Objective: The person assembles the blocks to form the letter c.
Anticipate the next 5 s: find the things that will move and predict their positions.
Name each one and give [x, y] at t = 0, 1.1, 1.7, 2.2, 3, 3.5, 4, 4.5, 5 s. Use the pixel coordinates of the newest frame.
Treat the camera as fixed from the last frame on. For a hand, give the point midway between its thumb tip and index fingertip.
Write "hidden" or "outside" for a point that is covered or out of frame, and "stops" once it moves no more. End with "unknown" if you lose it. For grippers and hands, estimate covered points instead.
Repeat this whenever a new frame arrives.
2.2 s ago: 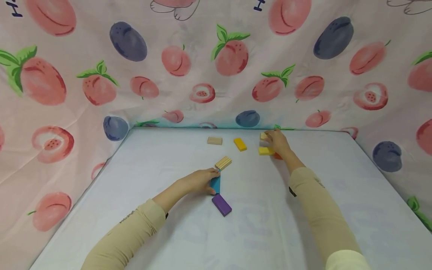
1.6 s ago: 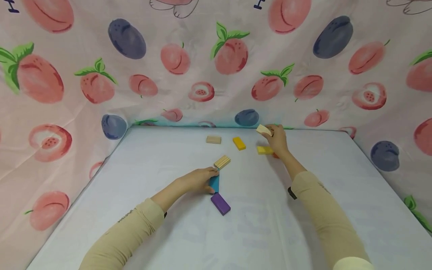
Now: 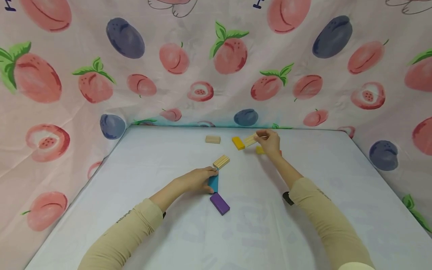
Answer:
pale wooden block: [251, 140] [237, 149] [235, 153] stops
right hand: [256, 135] [242, 143] [240, 148] [240, 150] [239, 150] [238, 152] [236, 153] [239, 152] [246, 151]

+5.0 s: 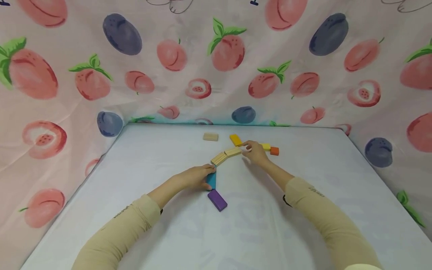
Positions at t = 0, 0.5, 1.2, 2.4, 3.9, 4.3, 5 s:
light yellow block: [265, 146] [265, 146] [265, 146] [265, 146] [260, 147] stops
right hand: [244, 149] [253, 150] [260, 145] [259, 143] [260, 147] stops

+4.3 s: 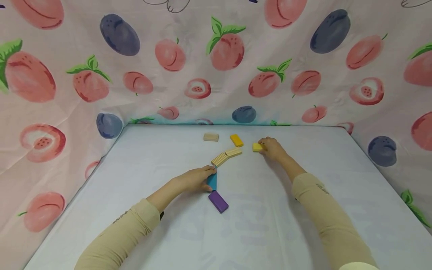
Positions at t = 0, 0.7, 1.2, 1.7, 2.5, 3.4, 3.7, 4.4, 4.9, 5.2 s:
light yellow block: [259, 147] [257, 148] [256, 154] [249, 166] [243, 187] [238, 206] [237, 208] stops
right hand: [260, 147] [259, 148] [257, 155] [250, 167] [245, 188] [239, 208] [238, 209] stops

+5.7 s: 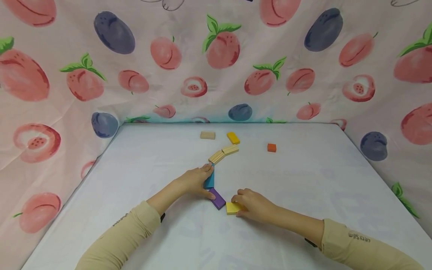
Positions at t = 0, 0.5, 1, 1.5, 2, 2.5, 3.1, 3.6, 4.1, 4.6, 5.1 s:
right hand: [235, 209] [235, 209] [241, 206] [245, 204] [242, 209] [240, 209] [239, 209] [240, 206] [243, 187] [236, 164] [223, 146]

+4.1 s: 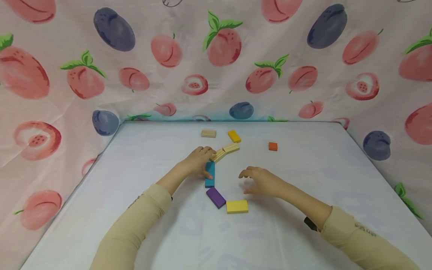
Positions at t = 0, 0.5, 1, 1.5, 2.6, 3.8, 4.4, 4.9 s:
tan wooden block: [209, 133] [209, 133] [209, 133] [209, 133] [209, 132] [221, 128] [227, 133] [234, 136]
right hand: [243, 186] [237, 163] [224, 145] [215, 132] [215, 132] [226, 130] [232, 133] [239, 135]

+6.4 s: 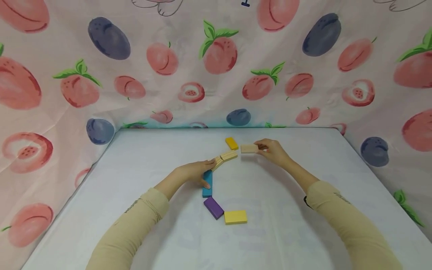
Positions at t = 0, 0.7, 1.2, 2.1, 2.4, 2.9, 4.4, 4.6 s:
right hand: [256, 148] [252, 146] [251, 148] [251, 151] [250, 152] [248, 150] [230, 156] [229, 156]

